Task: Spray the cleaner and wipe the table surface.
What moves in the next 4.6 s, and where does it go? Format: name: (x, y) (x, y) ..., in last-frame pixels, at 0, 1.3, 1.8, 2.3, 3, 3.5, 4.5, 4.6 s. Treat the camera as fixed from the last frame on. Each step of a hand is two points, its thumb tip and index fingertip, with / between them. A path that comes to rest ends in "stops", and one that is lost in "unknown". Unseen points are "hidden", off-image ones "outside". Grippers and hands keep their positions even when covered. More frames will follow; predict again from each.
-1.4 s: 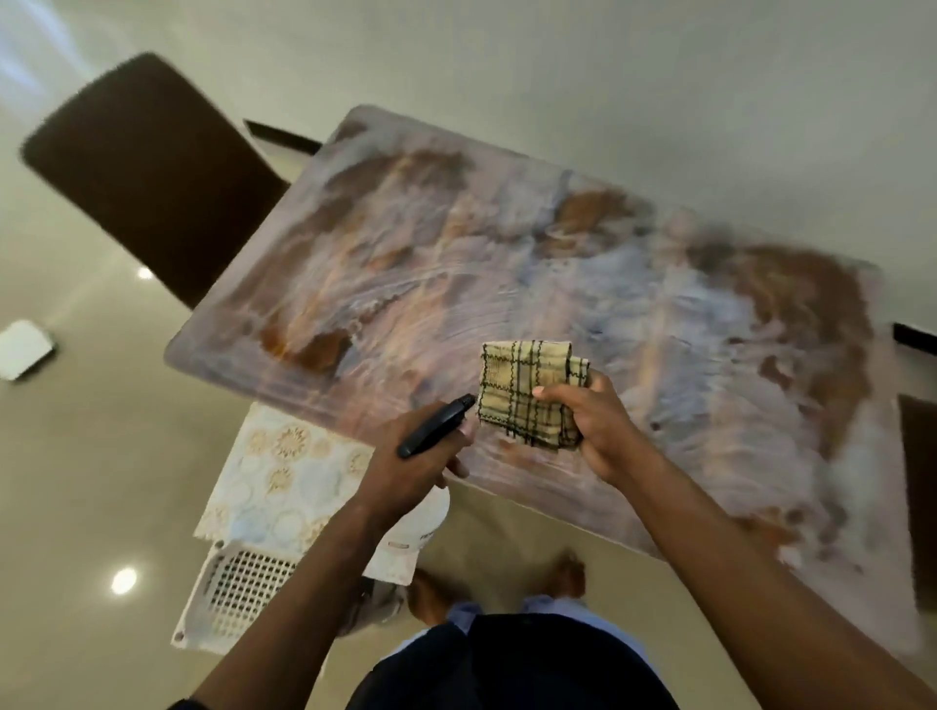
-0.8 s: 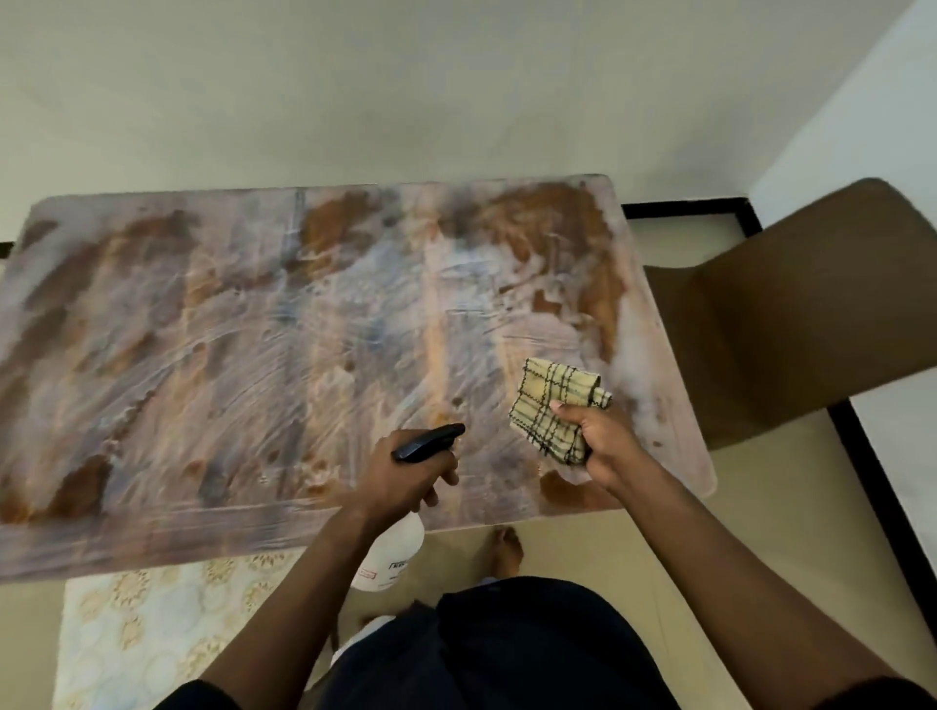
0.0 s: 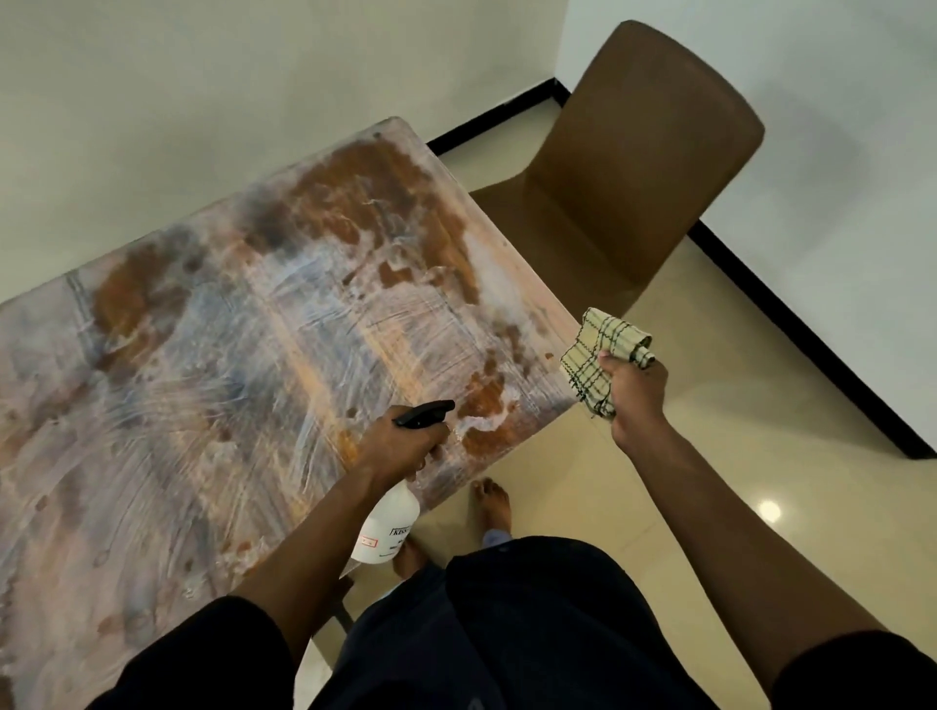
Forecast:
white spray bottle with black nozzle: (397, 495) (403, 468) (411, 460) (410, 459) (401, 449) (401, 448) (376, 369) (375, 369)
yellow checked rag: (603, 359) (623, 366) (565, 313) (492, 387) (496, 357) (550, 346) (488, 284) (489, 286)
left hand: (439, 427)/(450, 408) (438, 391)/(440, 391) (435, 386)/(442, 387) (435, 388)/(436, 368) (440, 388)/(440, 375) (442, 388)/(439, 373) (428, 329)/(413, 313) (428, 327)/(413, 312)
right hand: (594, 359)/(600, 347) (622, 366)/(629, 351) (570, 330)/(573, 302) (482, 429)/(463, 382) (469, 385)/(468, 343) (522, 366)/(529, 332) (469, 310)/(461, 285) (473, 314)/(463, 288)

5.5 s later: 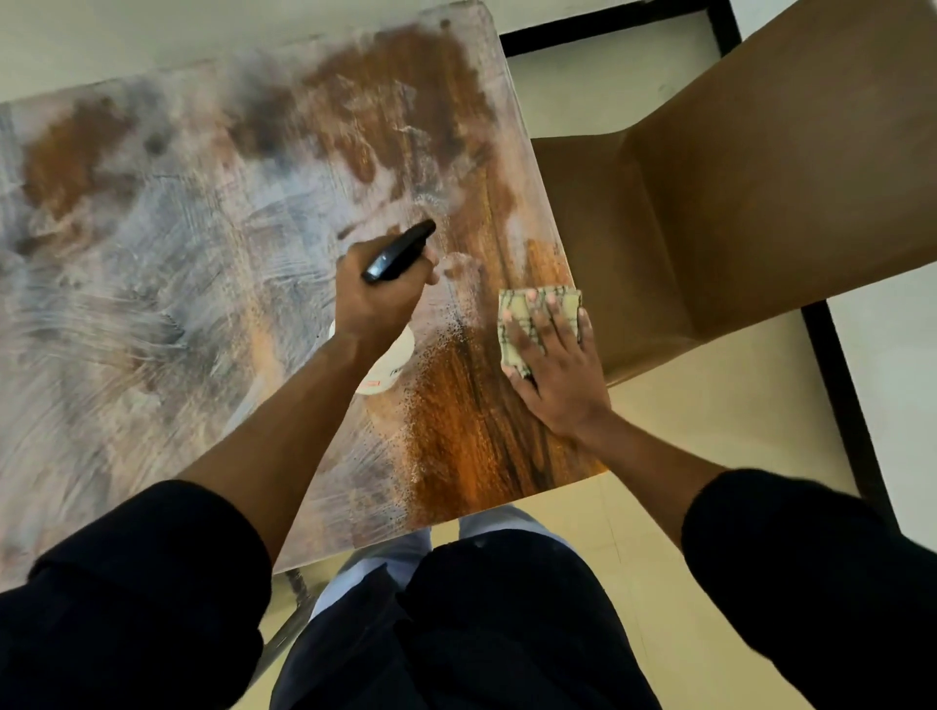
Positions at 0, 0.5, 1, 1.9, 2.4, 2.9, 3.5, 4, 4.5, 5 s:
white spray bottle with black nozzle: (395, 331) (390, 351) (396, 380) (381, 347) (367, 373) (370, 408) (373, 409) (345, 413) (295, 522) (197, 594)
yellow checked rag: (539, 329) (535, 257) (546, 330) (542, 240) (544, 380) (500, 278) (541, 313) (411, 421) (508, 415) (311, 530)
left hand: (426, 253)/(434, 254) (420, 268)/(426, 257) (427, 298)/(422, 288) (417, 263)/(417, 260) (406, 297)/(409, 292) (414, 333)/(412, 321) (418, 333)/(412, 317) (382, 332)/(382, 321) (351, 458)/(367, 459) (255, 519)/(276, 493)
right hand: (512, 365)/(517, 318) (500, 283)/(512, 234) (519, 364)/(525, 315) (508, 268)/(521, 217) (523, 419)/(522, 368) (471, 314)/(474, 267) (513, 344)/(518, 297) (403, 468)/(381, 417) (490, 455)/(485, 404) (299, 583)/(269, 536)

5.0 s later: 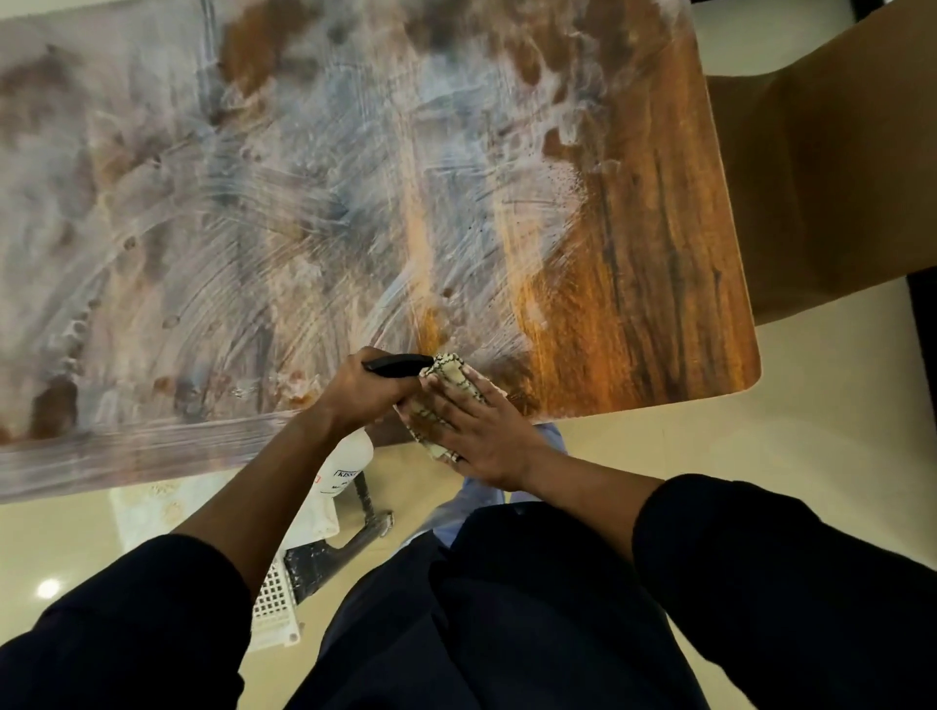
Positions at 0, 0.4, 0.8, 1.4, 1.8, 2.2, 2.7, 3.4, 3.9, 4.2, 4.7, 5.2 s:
white spray bottle with black nozzle: (356, 436) (362, 444) (349, 447) (395, 415) (462, 357) (513, 292) (535, 244) (525, 244) (504, 236) (511, 208) (545, 151) (551, 106)
yellow checked rag: (449, 405) (538, 400) (431, 423) (612, 344) (652, 300) (663, 272) (646, 131) (611, 184) (638, 120) (618, 169) (666, 43) (677, 6)
left hand: (408, 381)/(430, 359) (416, 392)/(440, 377) (400, 393)/(421, 376) (456, 362)/(477, 343) (520, 294)/(513, 287) (563, 218)/(562, 208) (578, 159)/(571, 165) (570, 160)/(566, 152) (551, 160)/(546, 156) (558, 130)/(546, 136) (596, 70)/(597, 58) (601, 27)/(610, 10)
right hand: (435, 451)/(412, 404) (541, 443)/(512, 401) (429, 471)/(401, 431) (591, 381)/(591, 329) (613, 328)/(628, 282) (630, 303)/(640, 256) (612, 168)/(619, 118) (591, 224)/(583, 182) (597, 147)/(616, 102) (579, 194)/(600, 150) (630, 72)/(645, 30) (638, 27)/outside

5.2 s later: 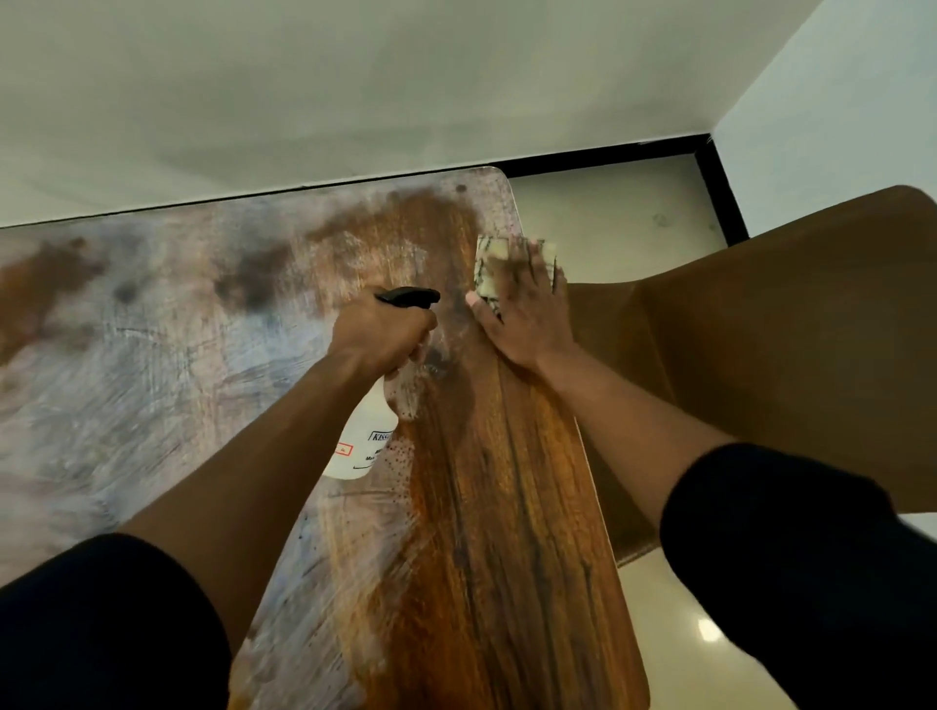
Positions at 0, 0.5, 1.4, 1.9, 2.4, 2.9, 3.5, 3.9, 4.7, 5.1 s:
white spray bottle with black nozzle: (375, 400) (375, 363) (360, 346) (356, 351) (365, 375) (359, 381) (334, 389) (343, 382) (350, 340) (330, 313)
yellow checked rag: (515, 272) (531, 338) (520, 294) (512, 275) (497, 246) (476, 352) (451, 321) (469, 298) (485, 249) (440, 202)
left hand: (424, 318)/(436, 295) (416, 277)/(410, 260) (390, 255)/(384, 244) (384, 259)/(370, 249) (397, 284)/(385, 267) (390, 289)/(381, 269) (359, 298)/(350, 280) (373, 296)/(370, 276) (383, 255)/(378, 244) (359, 224)/(350, 219)
right hand: (476, 294)/(492, 254) (498, 368)/(508, 317) (487, 321)/(498, 272) (477, 303)/(488, 256) (463, 271)/(472, 224) (442, 386)/(446, 335) (417, 356)/(424, 305) (436, 330)/(446, 278) (450, 272)/(462, 224) (399, 227)/(410, 180)

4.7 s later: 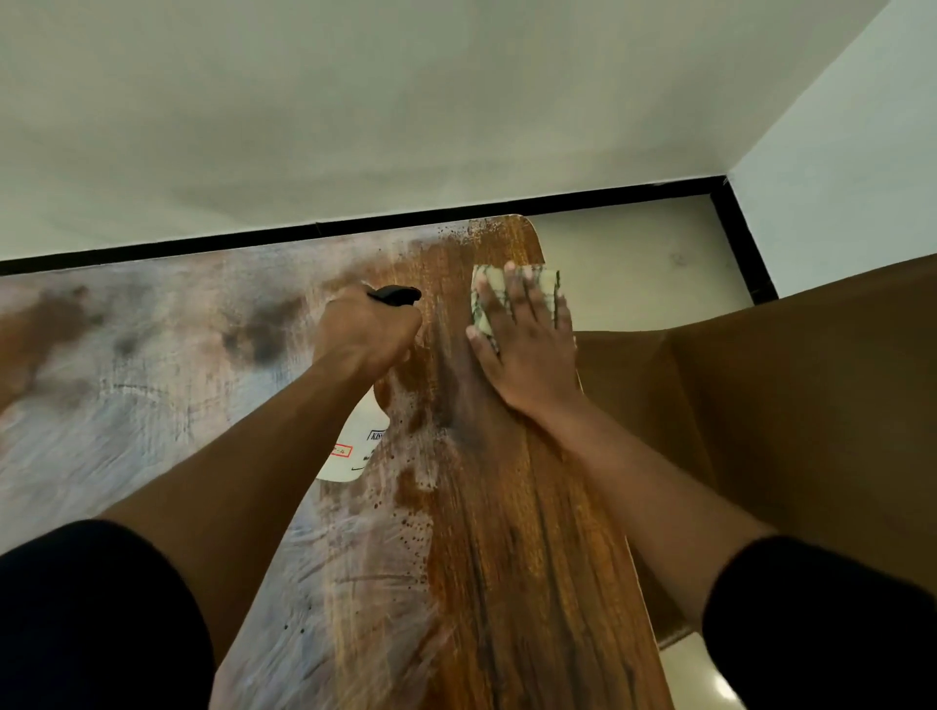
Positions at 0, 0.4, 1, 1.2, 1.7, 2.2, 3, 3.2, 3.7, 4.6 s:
white spray bottle with black nozzle: (367, 401) (347, 371) (307, 374) (297, 367) (258, 383) (240, 402) (168, 429) (165, 432) (138, 444) (88, 448)
yellow checked rag: (515, 303) (466, 252) (499, 239) (443, 260) (407, 260) (408, 251) (345, 297) (292, 345) (270, 326) (273, 267)
left hand: (408, 312)/(401, 296) (383, 278)/(371, 270) (332, 284)/(331, 276) (324, 280)/(333, 266) (276, 294)/(283, 288) (255, 317)/(267, 303) (179, 340)/(191, 312) (179, 346)/(191, 320) (153, 356)/(167, 325) (99, 362)/(113, 328)
right hand: (478, 328)/(490, 276) (423, 279)/(436, 229) (453, 252)/(472, 205) (406, 298)/(412, 245) (366, 291)/(376, 237) (360, 269)/(380, 223) (305, 328)/(319, 274) (269, 396)/(265, 341) (225, 362)/(236, 307) (233, 291)/(248, 240)

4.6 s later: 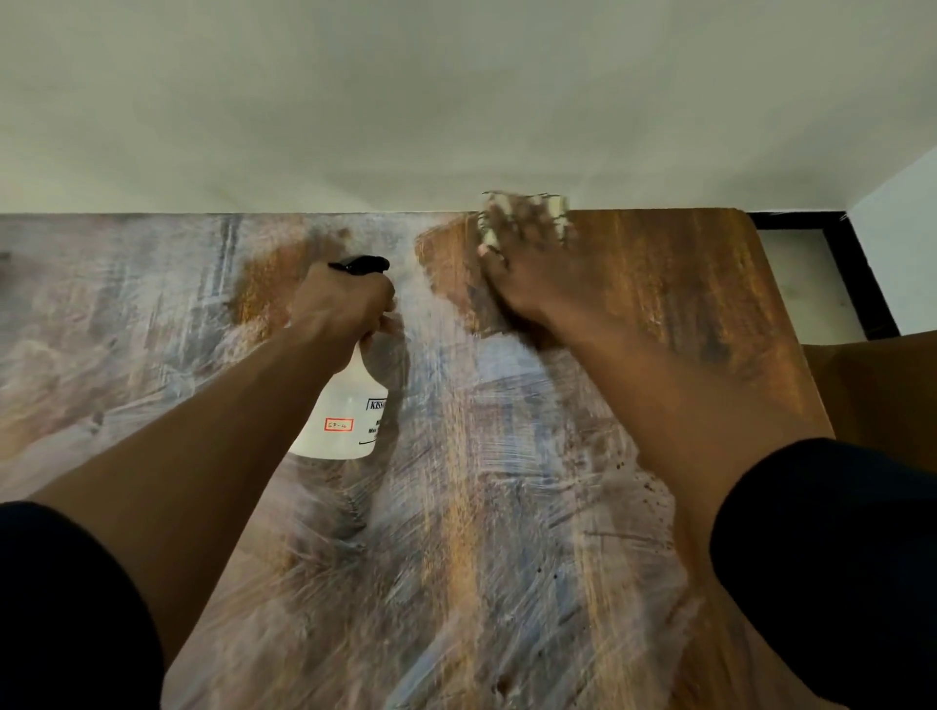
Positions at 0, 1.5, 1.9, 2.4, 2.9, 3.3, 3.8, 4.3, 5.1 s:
white spray bottle with black nozzle: (351, 373) (262, 436) (269, 447) (340, 457) (253, 474) (181, 453) (154, 425) (150, 406) (84, 417)
yellow checked rag: (524, 228) (422, 234) (426, 279) (462, 330) (369, 358) (373, 284) (388, 230) (372, 219) (293, 238)
left hand: (378, 294)/(388, 265) (273, 337)/(275, 310) (280, 340)/(280, 311) (359, 353)/(357, 329) (267, 372)/(273, 339) (201, 346)/(210, 328) (171, 326)/(184, 306) (166, 313)/(180, 286) (97, 320)/(107, 294)
right hand: (488, 246)/(500, 202) (377, 261)/(387, 212) (403, 316)/(398, 261) (448, 374)/(437, 317) (360, 419)/(342, 367) (328, 314)/(343, 263) (347, 248)/(366, 207) (334, 236)/(348, 195) (244, 257)/(265, 211)

